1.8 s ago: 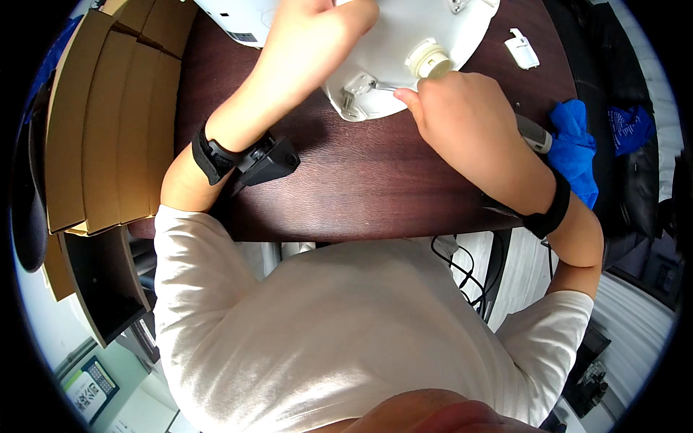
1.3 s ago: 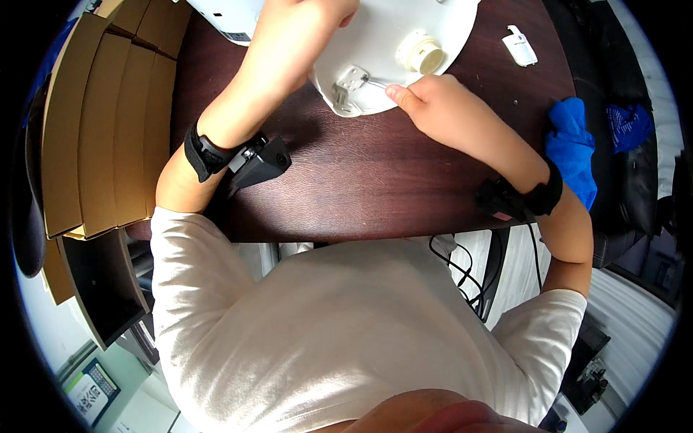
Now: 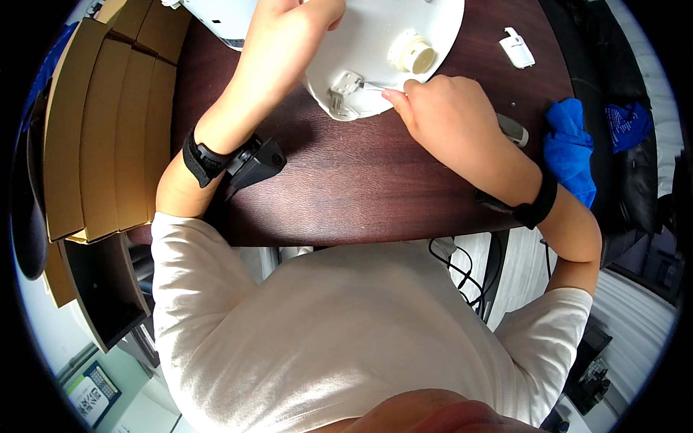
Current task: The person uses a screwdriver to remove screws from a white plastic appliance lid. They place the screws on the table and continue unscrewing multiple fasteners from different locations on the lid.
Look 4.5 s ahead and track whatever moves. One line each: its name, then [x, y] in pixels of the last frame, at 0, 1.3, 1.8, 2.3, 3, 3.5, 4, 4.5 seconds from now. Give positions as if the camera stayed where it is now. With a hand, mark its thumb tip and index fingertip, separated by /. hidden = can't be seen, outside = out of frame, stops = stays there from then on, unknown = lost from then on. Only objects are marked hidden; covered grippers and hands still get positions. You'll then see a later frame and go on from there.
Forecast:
gray-handled screwdriver: [446, 110] [417, 140] [447, 112] [442, 104] [452, 105] [426, 99] [423, 131] [444, 102]
left hand: [338, 11]/outside [354, 17]/outside [331, 3]/outside [328, 1]/outside [330, 3]/outside [335, 4]/outside [337, 5]/outside [330, 3]/outside
right hand: [388, 96]/[421, 112] [372, 86]/[404, 122] [393, 95]/[425, 113] [383, 91]/[418, 107] [386, 88]/[410, 100] [375, 84]/[419, 109] [375, 91]/[411, 125] [382, 90]/[417, 104]

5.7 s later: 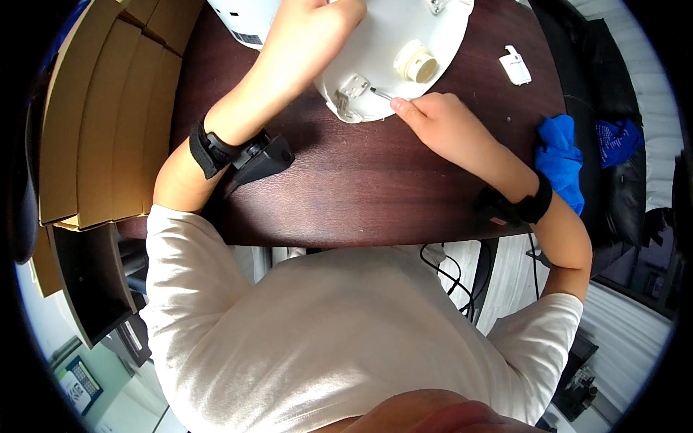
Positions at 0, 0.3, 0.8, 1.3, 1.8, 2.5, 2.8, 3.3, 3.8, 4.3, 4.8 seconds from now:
gray-handled screwdriver: [432, 126] [444, 116] [447, 116] [449, 119] [429, 132] [433, 118] [427, 122] [416, 143] [431, 130] [431, 125] [433, 123]
left hand: [355, 11]/outside [356, 10]/outside [357, 8]/outside [360, 13]/outside [366, 14]/outside [354, 12]/outside [357, 9]/outside [372, 11]/outside [356, 14]/outside [359, 14]/outside [363, 17]/outside
right hand: [392, 101]/[419, 132] [387, 101]/[419, 116] [392, 97]/[423, 116] [389, 100]/[419, 117] [381, 97]/[415, 129] [405, 107]/[407, 118] [403, 109]/[403, 124] [391, 113]/[397, 137] [406, 114]/[410, 132] [398, 113]/[408, 127] [398, 110]/[409, 124]

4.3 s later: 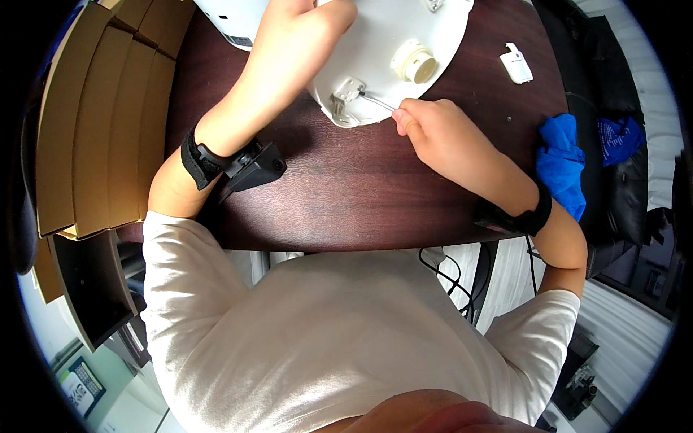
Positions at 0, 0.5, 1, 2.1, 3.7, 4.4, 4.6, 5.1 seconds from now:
gray-handled screwdriver: [429, 127] [431, 124] [410, 162] [437, 121] [432, 112] [431, 112] [431, 106] [421, 112]
right hand: [394, 115]/[405, 129] [394, 112]/[406, 125] [386, 117]/[384, 144] [399, 108]/[415, 122] [397, 101]/[413, 113] [397, 102]/[411, 115] [398, 99]/[414, 112] [389, 101]/[406, 121]

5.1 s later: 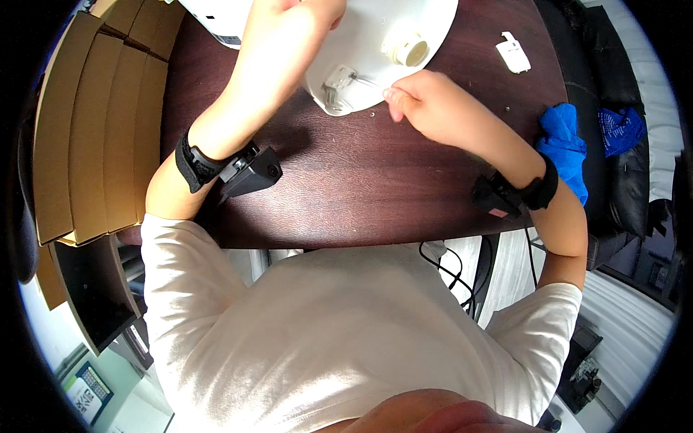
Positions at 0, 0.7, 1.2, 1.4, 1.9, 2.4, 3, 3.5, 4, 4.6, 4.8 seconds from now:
gray-handled screwdriver: [416, 104] [432, 103] [430, 103] [419, 109] [420, 129] [429, 98] [432, 102] [423, 92] [413, 126] [432, 99] [435, 100]
left hand: [339, 7]/outside [341, 9]/outside [343, 6]/outside [346, 12]/outside [338, 7]/outside outside outside outside [325, 0]/outside stops
right hand: [383, 93]/[401, 114] [396, 93]/[413, 105] [393, 95]/[410, 107] [387, 91]/[399, 110] [388, 103]/[397, 128] [383, 85]/[402, 95] [388, 89]/[408, 98] [384, 82]/[407, 92] [378, 96]/[388, 126] [386, 86]/[405, 93] [389, 87]/[407, 90]

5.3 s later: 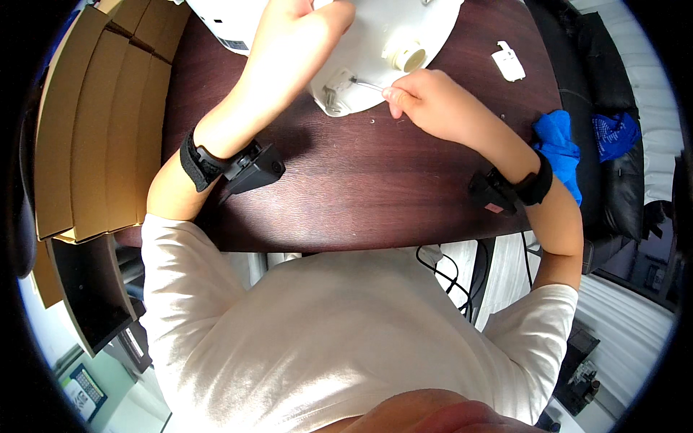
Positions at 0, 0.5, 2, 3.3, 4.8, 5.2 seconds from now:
gray-handled screwdriver: [417, 103] [414, 133] [407, 137] [425, 119] [423, 109] [412, 126]
right hand: [383, 89]/[399, 104] [384, 108]/[393, 136] [375, 100]/[388, 131] [388, 102]/[401, 117] [389, 98]/[398, 104] [382, 96]/[383, 125]

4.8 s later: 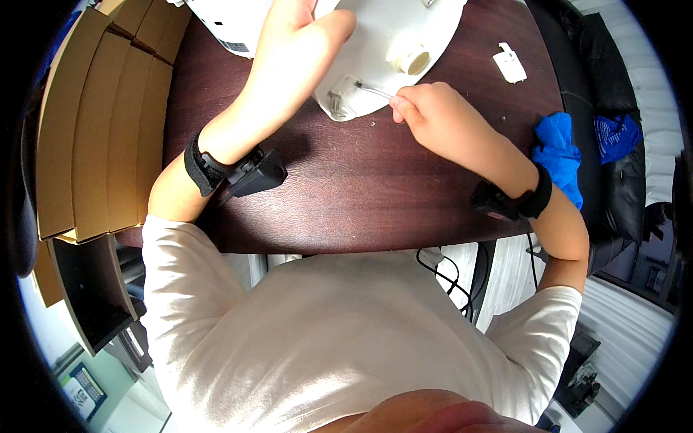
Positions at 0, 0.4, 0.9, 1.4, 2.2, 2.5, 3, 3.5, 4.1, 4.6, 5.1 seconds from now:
gray-handled screwdriver: [423, 111] [412, 129] [413, 132] [409, 124] [399, 140] [424, 117] [418, 115] [418, 116] [403, 139] [419, 114] [424, 113]
left hand: [349, 22]/outside [346, 25]/outside [348, 24]/outside [341, 18]/outside [345, 21]/outside [338, 17]/outside [340, 17]/outside [342, 19]/outside [345, 14]/outside [336, 14]/outside [337, 15]/outside
right hand: [389, 100]/[398, 107] [382, 98]/[383, 128] [381, 105]/[391, 133] [383, 100]/[389, 129] [376, 105]/[380, 136] [398, 97]/[405, 109] [387, 99]/[401, 109] [385, 98]/[398, 110] [378, 101]/[378, 133] [387, 99]/[400, 112] [386, 99]/[402, 109]

